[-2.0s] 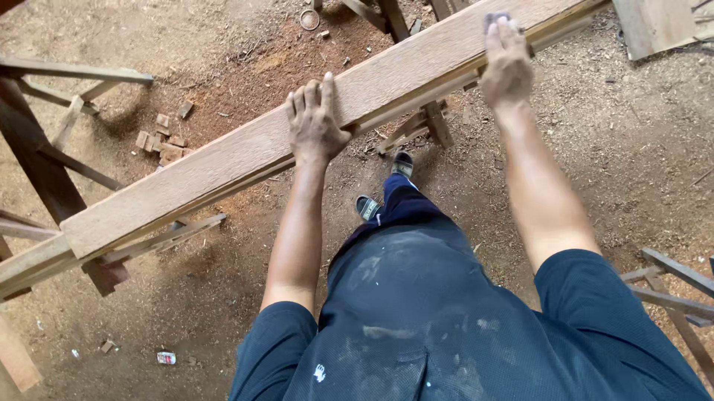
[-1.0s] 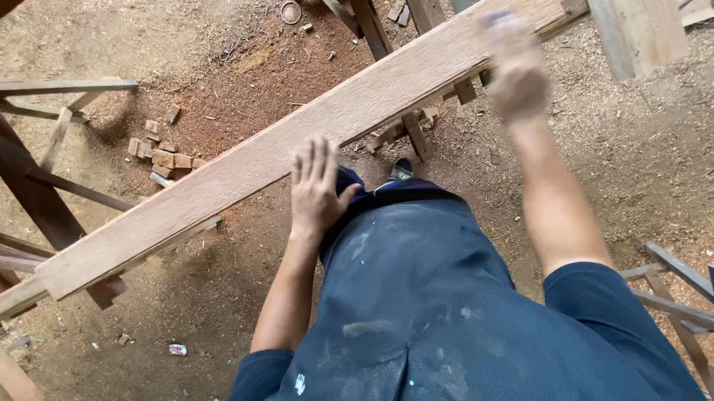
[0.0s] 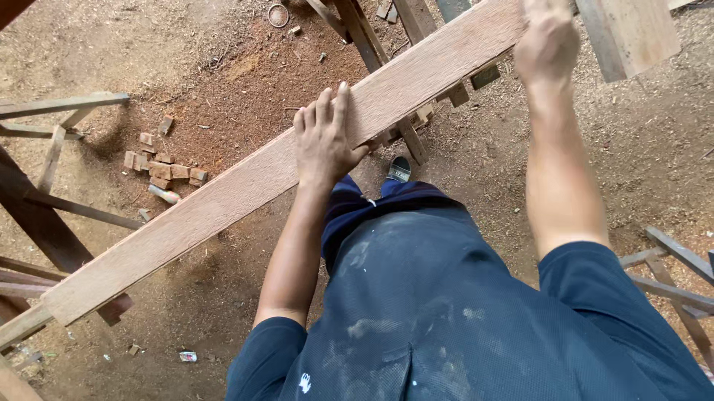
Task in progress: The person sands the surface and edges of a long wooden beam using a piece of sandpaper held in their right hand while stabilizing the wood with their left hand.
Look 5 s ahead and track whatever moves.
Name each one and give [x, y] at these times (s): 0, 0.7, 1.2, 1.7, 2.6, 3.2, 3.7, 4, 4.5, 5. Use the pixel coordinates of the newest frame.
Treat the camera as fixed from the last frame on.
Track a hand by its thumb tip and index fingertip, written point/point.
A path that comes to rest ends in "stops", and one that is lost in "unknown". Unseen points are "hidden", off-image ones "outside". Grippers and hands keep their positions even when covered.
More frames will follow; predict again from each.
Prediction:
piece of sandpaper: [512, 12] [542, 17] [532, 22] [455, 37] [341, 153] [356, 124] [359, 131] [174, 219] [168, 227] [181, 225]
long wooden plank: [320, 143] [333, 129] [333, 131] [314, 142] [301, 145] [287, 154] [297, 140] [310, 124] [329, 108] [308, 130]
left hand: [374, 152]/[339, 85] [366, 152]/[342, 84] [369, 154]/[341, 87] [371, 154]/[328, 86] [330, 161]/[333, 137] [358, 132]/[358, 105] [338, 140]/[343, 118] [194, 217]/[193, 198] [191, 222]/[188, 207] [214, 204]/[209, 183]
right hand: [517, 11]/outside [522, 38]/[515, 19] [512, 50]/[494, 37] [458, 57]/[439, 61] [369, 51]/[383, 40] [383, 51]/[386, 43] [391, 35]/[393, 30] [397, 29]/[397, 24] [406, 21]/[405, 18] [268, 151]/[238, 121]

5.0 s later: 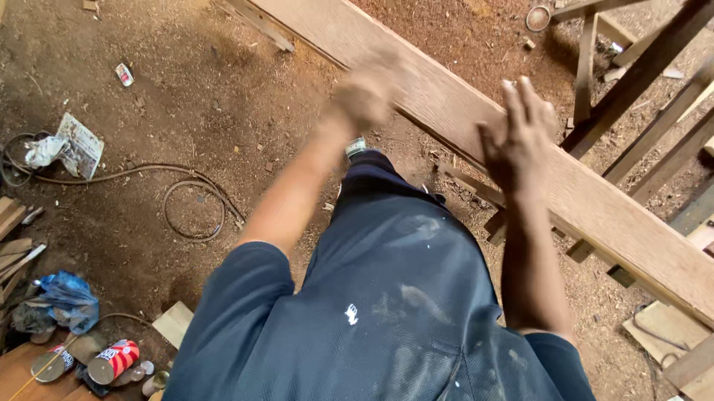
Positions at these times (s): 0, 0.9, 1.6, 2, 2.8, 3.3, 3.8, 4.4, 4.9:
piece of sandpaper: [385, 61] [337, 39] outside outside [354, 57] outside outside hidden hidden
long wooden plank: [519, 162] [518, 158] [499, 153] [499, 145] [507, 151] [494, 158] [489, 152] [506, 151] [506, 151]
left hand: [426, 94]/[442, 79] [345, 57]/[362, 37] [285, 11]/outside outside [345, 69]/[353, 60] [298, 44]/[303, 39] outside [351, 75]/[372, 32] outside
right hand: [478, 123]/[508, 86] [439, 127]/[487, 82] [366, 115]/[390, 34] [364, 114]/[390, 37] [363, 112]/[394, 33] [361, 117]/[405, 37] [373, 106]/[417, 36] [348, 67]/[384, 26] [325, 83]/[356, 34]

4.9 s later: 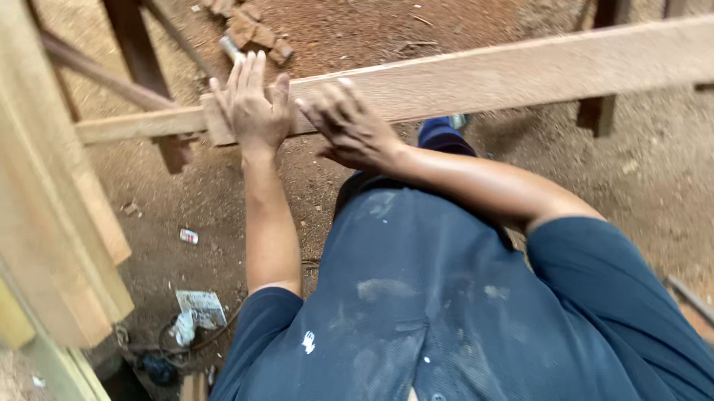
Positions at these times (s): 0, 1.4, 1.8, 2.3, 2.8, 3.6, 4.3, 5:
piece of sandpaper: hidden [545, 62] [467, 69] [517, 43] [555, 48] [461, 76] [568, 93] [563, 100]
long wooden plank: [519, 72] [589, 72] [594, 80] [589, 79] [559, 90] [529, 85] [525, 89] [509, 91]
left hand: [276, 75]/[258, 53] [396, 114]/[377, 63] [387, 103]/[375, 63] [399, 121]/[374, 61] [399, 139]/[375, 60] [426, 114]/[406, 48] [420, 145]/[424, 60] [422, 146]/[427, 62]
right hand: [314, 155]/[302, 100] [468, 103]/[502, 48] [417, 135]/[447, 71] [460, 91]/[501, 34] [493, 84]/[533, 36] [429, 150]/[449, 77] [530, 118]/[593, 80] [551, 94]/[583, 73]

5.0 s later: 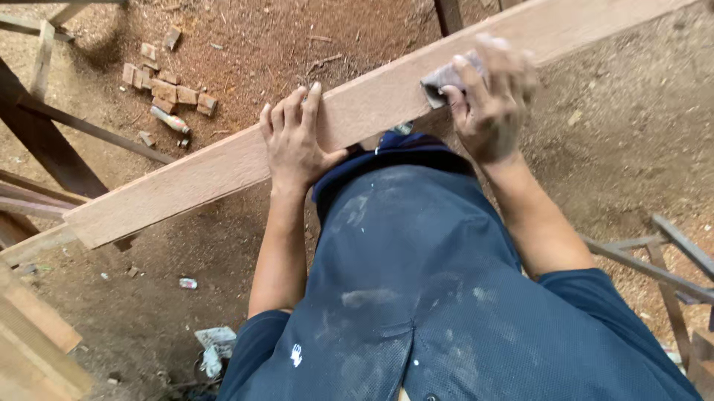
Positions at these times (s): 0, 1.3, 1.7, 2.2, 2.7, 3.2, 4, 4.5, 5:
piece of sandpaper: [451, 80] [543, 54] [638, 20] [514, 48] [424, 71] [421, 53] [361, 101] [327, 66] [331, 91]
long wooden plank: [396, 89] [403, 85] [436, 85] [422, 82] [392, 76] [395, 78] [377, 71] stops
left hand: [348, 159]/[314, 86] [353, 157]/[314, 85] [358, 158]/[304, 105] [340, 159]/[290, 104] [326, 154]/[274, 89] [318, 157]/[248, 94] [305, 153]/[252, 92] [306, 150]/[253, 98] [308, 145]/[255, 94]
right hand: [440, 77]/[456, 51] [515, 70]/[505, 59] [616, 26]/[590, 25] [505, 51]/[501, 52] [423, 66]/[414, 64] [422, 50]/[411, 52] [360, 112]/[350, 100] [332, 83]/[319, 73] [334, 104]/[322, 93]

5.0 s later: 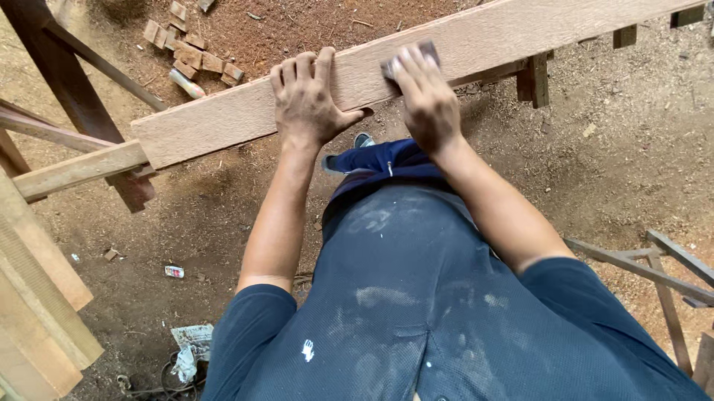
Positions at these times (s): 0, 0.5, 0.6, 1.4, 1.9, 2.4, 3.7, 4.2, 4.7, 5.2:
piece of sandpaper: [409, 60] [404, 86] [400, 76] [407, 93] [432, 40] [440, 35] [501, 74] [509, 72] [491, 43] [463, 42]
long wooden plank: [452, 49] [451, 45] [453, 43] [474, 44] [470, 43] [489, 45] [490, 58] [489, 52] [476, 51] [476, 52]
left hand: [365, 118]/[328, 52] [367, 112]/[327, 46] [365, 115]/[326, 48] [376, 118]/[335, 49] [375, 122]/[336, 56] [378, 121]/[344, 59] [386, 127]/[354, 65] [386, 120]/[348, 62] [379, 120]/[341, 62] [376, 119]/[342, 61]
right hand: [409, 74]/[399, 61] [400, 95]/[390, 82] [399, 86]/[385, 68] [397, 106]/[392, 85] [424, 56]/[422, 36] [427, 50]/[425, 31] [498, 77]/[484, 70] [502, 81]/[495, 70] [484, 63]/[481, 43] [450, 54]/[445, 33]

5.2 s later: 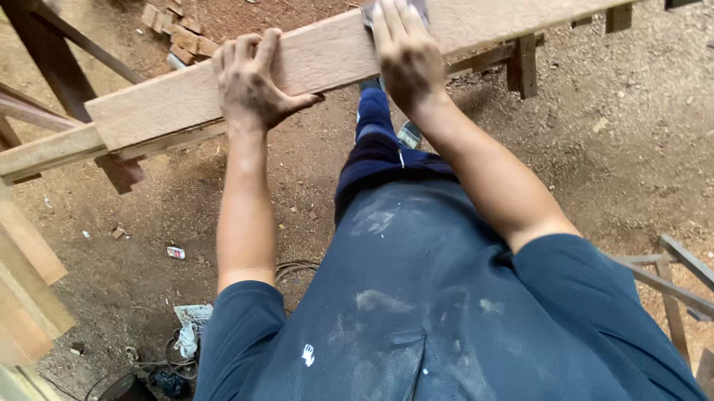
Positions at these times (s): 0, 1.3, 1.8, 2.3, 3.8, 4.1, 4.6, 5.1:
piece of sandpaper: [395, 13] hidden hidden outside outside [327, 64] [341, 62] [366, 46]
long wooden plank: [422, 28] [413, 25] [415, 24] [422, 27] [428, 20] [446, 18] [431, 16] [417, 24]
left hand: [315, 98]/[270, 32] [415, 87]/[390, 32] [437, 121]/[416, 56] [326, 61]/[265, 27] [293, 51]/[274, 25] [252, 37]/[241, 43] [259, 39]/[253, 46] [254, 41]/[253, 39]
right hand: [382, 27]/[375, 4] outside outside outside outside [333, 74]/[329, 61] [359, 69]/[349, 58] [370, 59]/[348, 45]

